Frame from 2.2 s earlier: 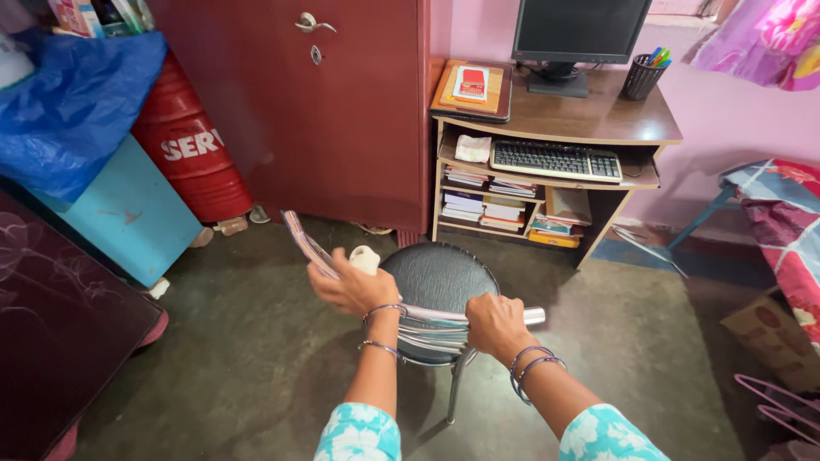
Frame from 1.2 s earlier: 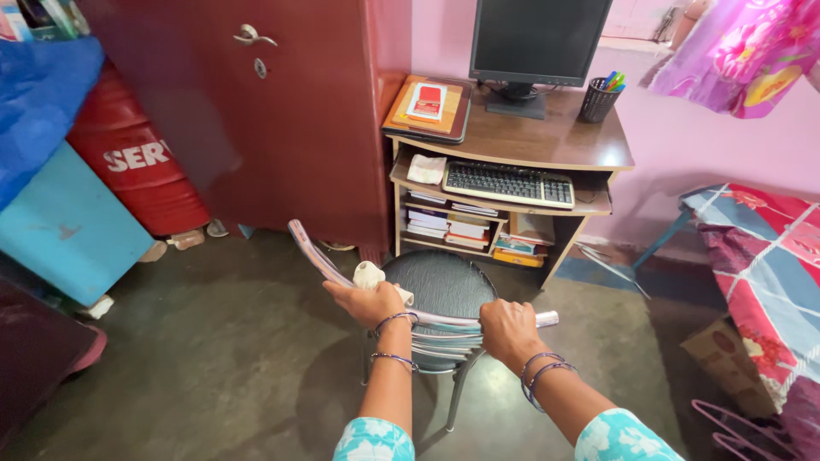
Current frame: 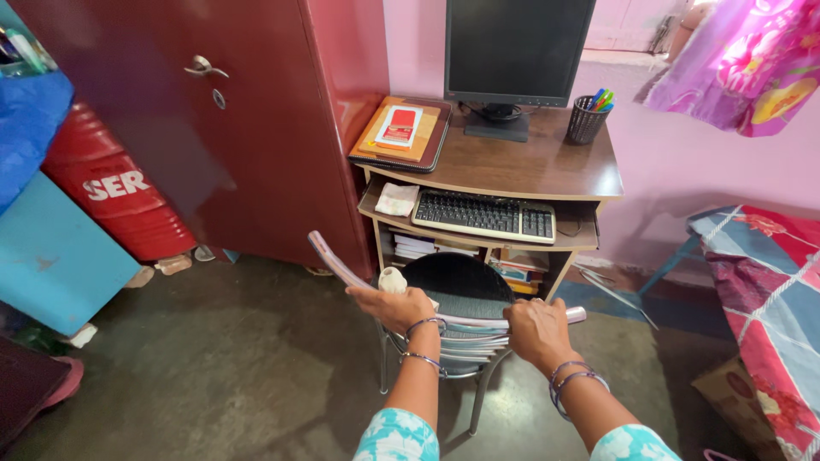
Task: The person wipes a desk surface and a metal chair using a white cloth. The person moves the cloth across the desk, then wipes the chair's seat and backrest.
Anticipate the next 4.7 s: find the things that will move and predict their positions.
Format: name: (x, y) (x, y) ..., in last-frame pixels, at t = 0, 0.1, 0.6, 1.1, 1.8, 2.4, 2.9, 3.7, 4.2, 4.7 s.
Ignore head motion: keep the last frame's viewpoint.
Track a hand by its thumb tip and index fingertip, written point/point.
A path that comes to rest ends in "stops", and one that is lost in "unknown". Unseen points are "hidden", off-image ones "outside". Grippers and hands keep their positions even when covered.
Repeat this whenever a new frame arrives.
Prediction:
metal chair with black seat: (448, 314) (450, 315) (429, 308) (388, 302) (372, 297) (375, 295) (374, 296) (381, 298) (430, 299) (461, 311)
white wiping cloth: (392, 282) (396, 280) (412, 263) (331, 237) (360, 288) (333, 254) (334, 258) (356, 285) (407, 322) (487, 328)
left hand: (400, 291)/(347, 291) (401, 290)/(349, 280) (417, 275)/(401, 247) (340, 243)/(330, 221) (366, 289)/(367, 282) (333, 250)/(334, 239) (333, 255)/(337, 253) (366, 279)/(370, 271) (465, 318)/(464, 298) (554, 343)/(558, 315)
right hand: (518, 328)/(509, 326) (515, 335)/(508, 330) (443, 279)/(434, 291) (411, 274)/(417, 292) (412, 274)/(418, 290) (409, 277)/(417, 290) (410, 278)/(417, 291) (412, 267)/(412, 266) (534, 277)/(539, 283) (567, 276)/(553, 273)

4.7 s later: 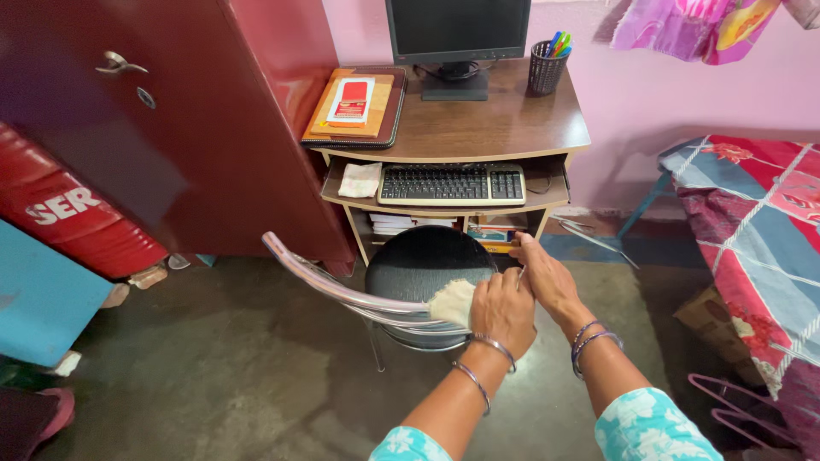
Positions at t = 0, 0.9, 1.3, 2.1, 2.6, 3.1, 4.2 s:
white wiping cloth: (456, 302) (448, 296) (455, 293) (428, 295) (419, 299) (426, 299) (545, 295)
left hand: (524, 309)/(525, 279) (524, 295)/(520, 271) (523, 303)/(542, 278) (520, 296)/(500, 280) (480, 303)/(501, 279) (480, 307)/(502, 279) (566, 312)/(577, 277)
right hand: (531, 238)/(519, 237) (535, 226)/(520, 221) (532, 235)/(522, 227) (507, 254)/(505, 250) (507, 262)/(506, 246) (517, 278)/(531, 248) (566, 301)/(564, 248)

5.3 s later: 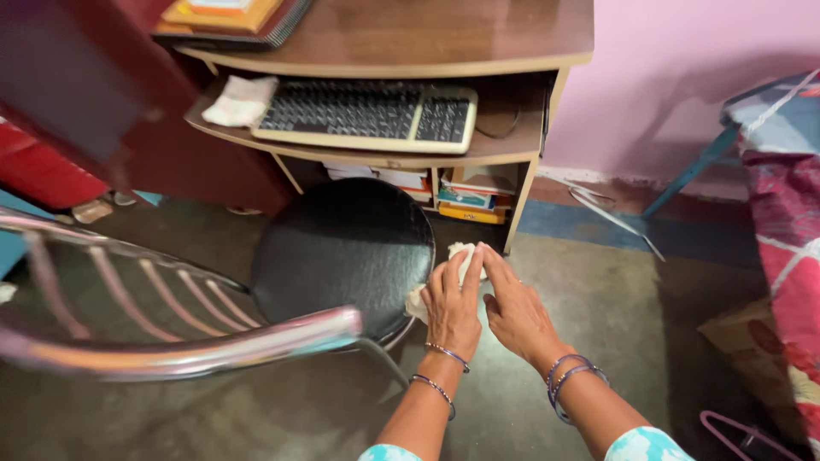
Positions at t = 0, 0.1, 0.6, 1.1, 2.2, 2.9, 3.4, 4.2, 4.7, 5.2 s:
white wiping cloth: (455, 266) (460, 262) (471, 280) (487, 285) (450, 324) (402, 348) (402, 368) (402, 384) (405, 383) (416, 378)
left hand: (470, 296)/(480, 249) (473, 288)/(482, 246) (481, 292)/(481, 266) (496, 295)/(495, 276) (453, 332)/(444, 311) (416, 364)/(419, 357) (406, 374)/(391, 366) (413, 388)/(383, 382) (413, 389)/(385, 380) (428, 376)/(425, 366)
right hand: (493, 303)/(483, 245) (495, 295)/(485, 242) (491, 298)/(483, 262) (506, 306)/(498, 275) (456, 320)/(444, 305) (442, 350)/(441, 333) (414, 362)/(413, 355) (415, 378)/(410, 373) (414, 388)/(410, 384) (433, 356)/(428, 353)

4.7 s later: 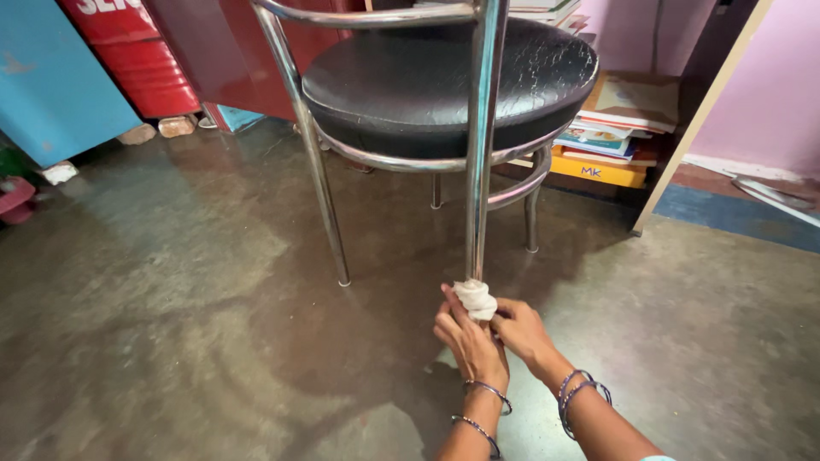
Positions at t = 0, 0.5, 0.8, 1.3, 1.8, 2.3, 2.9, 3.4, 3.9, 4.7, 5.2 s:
metal chair with black seat: (442, 92) (442, 92) (442, 92) (442, 92) (442, 92) (442, 92) (442, 92) (442, 92) (442, 92) (434, 88) (426, 86)
white wiping cloth: (474, 300) (522, 213) (516, 198) (518, 186) (517, 175) (603, 169) (552, 82) (482, 26) (382, 69) (350, 159) (362, 161)
left hand: (485, 316)/(443, 285) (544, 220)/(550, 178) (571, 202)/(579, 162) (582, 171)/(576, 133) (582, 164)/(573, 129) (605, 192)/(615, 162) (550, 125)/(528, 54) (484, 87)/outside (386, 97)/outside (316, 140)/(332, 139) (328, 155)/(347, 150)
right hand: (487, 315)/(478, 313) (539, 240)/(529, 241) (610, 199)/(592, 194) (618, 199)/(605, 162) (619, 182)/(615, 138) (644, 143)/(630, 121) (603, 112)/(583, 70) (545, 146)/(544, 62) (513, 149)/(507, 65) (461, 166)/(510, 80) (483, 174)/(501, 120)

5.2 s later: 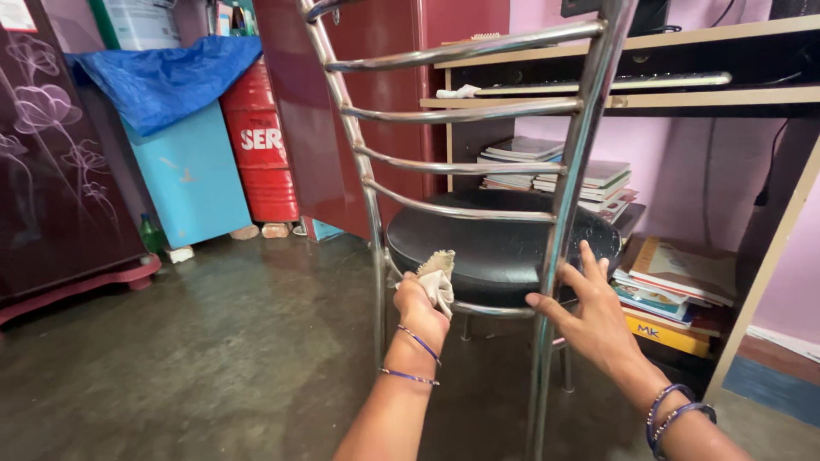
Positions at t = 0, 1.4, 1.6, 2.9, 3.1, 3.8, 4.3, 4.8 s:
white wiping cloth: (436, 280) (478, 209) (377, 216) (398, 343) (399, 349) (395, 389) (385, 295) (458, 265)
left hand: (411, 271)/(426, 271) (481, 235)/(494, 183) (385, 225)/(365, 184) (406, 341)/(378, 315) (406, 345)/(382, 326) (406, 400)/(384, 381) (389, 305)/(365, 270) (464, 274)/(469, 253)
right hand: (531, 302)/(548, 266) (547, 315)/(526, 260) (524, 307)/(499, 259) (447, 344)/(427, 304) (445, 365)/(425, 322) (445, 364)/(423, 322) (462, 335)/(442, 292) (534, 318)/(516, 276)

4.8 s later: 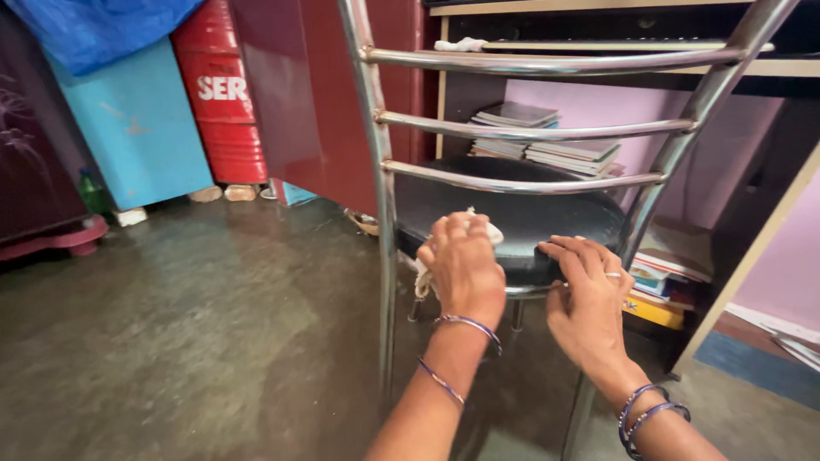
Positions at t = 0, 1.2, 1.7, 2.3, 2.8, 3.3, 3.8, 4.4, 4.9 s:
metal chair with black seat: (512, 205) (506, 215) (488, 216) (508, 222) (491, 221) (510, 222) (510, 223) (486, 213) (507, 213)
white wiping cloth: (477, 234) (452, 201) (561, 175) (505, 186) (763, 118) (600, 119) (512, 113) (685, 25) (525, 40)
left hand: (483, 244)/(489, 221) (445, 222)/(460, 178) (628, 185)/(631, 156) (502, 194)/(515, 156) (731, 138)/(791, 77) (572, 135)/(596, 93) (498, 130)/(504, 81) (799, 20)/outside (507, 60)/outside
right hand: (560, 292)/(545, 247) (634, 241)/(649, 228) (638, 247)/(648, 234) (637, 255)/(649, 243) (637, 253)/(651, 239) (641, 256)/(653, 244) (670, 222)/(685, 185) (692, 159)/(701, 161) (692, 160)/(696, 161)

